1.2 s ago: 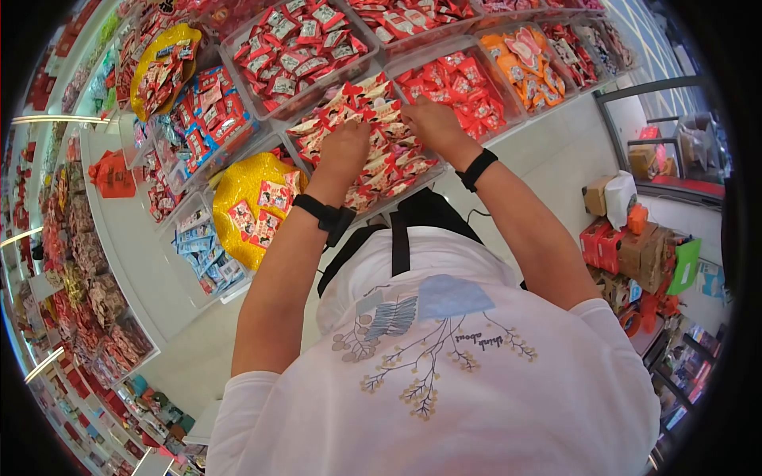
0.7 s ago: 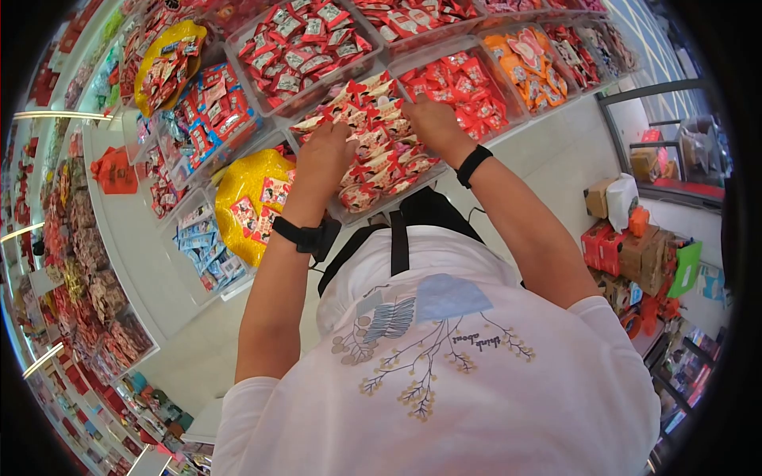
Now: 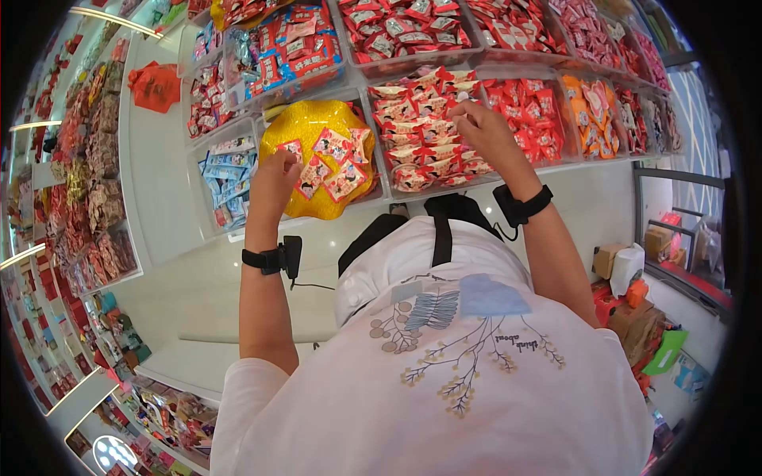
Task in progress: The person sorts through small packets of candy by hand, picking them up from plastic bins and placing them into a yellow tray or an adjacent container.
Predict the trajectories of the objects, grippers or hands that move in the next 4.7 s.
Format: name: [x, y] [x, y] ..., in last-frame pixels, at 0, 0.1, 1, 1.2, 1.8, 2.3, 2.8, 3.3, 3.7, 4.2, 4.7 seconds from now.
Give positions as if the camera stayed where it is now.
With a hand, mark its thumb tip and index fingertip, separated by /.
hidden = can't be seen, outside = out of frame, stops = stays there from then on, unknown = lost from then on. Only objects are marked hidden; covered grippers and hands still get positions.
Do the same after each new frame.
red and cream candy packet: [312, 176] [312, 176] [315, 157] [364, 141] [384, 143] [400, 150] [408, 153] [412, 155] [413, 155] [411, 137] [417, 144]
left hand: [300, 165]/[291, 161] [306, 172]/[296, 164] [318, 151]/[306, 144] [367, 146]/[358, 131] [388, 148]/[381, 137] [394, 158]/[394, 137] [398, 163]/[397, 146] [397, 164]/[400, 152] [398, 164]/[405, 150] [406, 153]/[401, 146] [411, 151]/[413, 132]
right hand: [455, 119]/[458, 120] [460, 119]/[458, 118] [459, 142]/[455, 139] [441, 150]/[435, 145] [427, 173]/[422, 167] [422, 176]/[420, 172] [422, 176]/[421, 175] [424, 180]/[426, 180] [424, 180]/[426, 179] [419, 165]/[424, 161] [421, 154]/[416, 139]

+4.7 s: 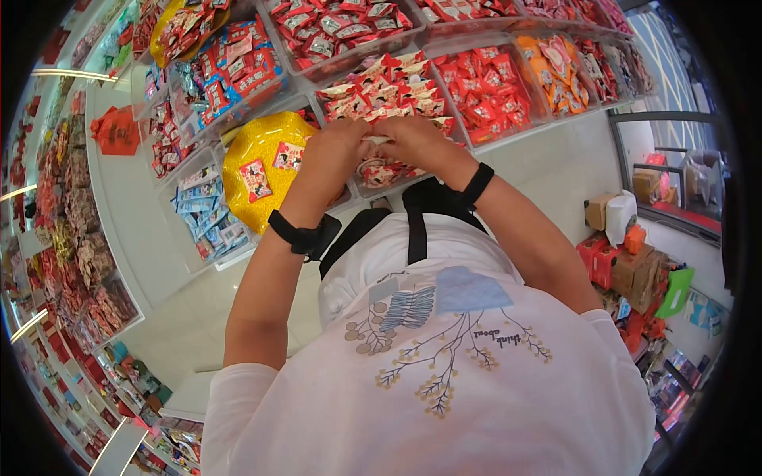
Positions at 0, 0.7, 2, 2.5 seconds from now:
left hand: [368, 148]/[366, 128] [361, 157]/[362, 148] [359, 153]/[352, 143] [293, 164]/[274, 173]
right hand: [380, 148]/[372, 134] [401, 147]/[396, 144] [405, 138]/[400, 136] [432, 119]/[427, 114]

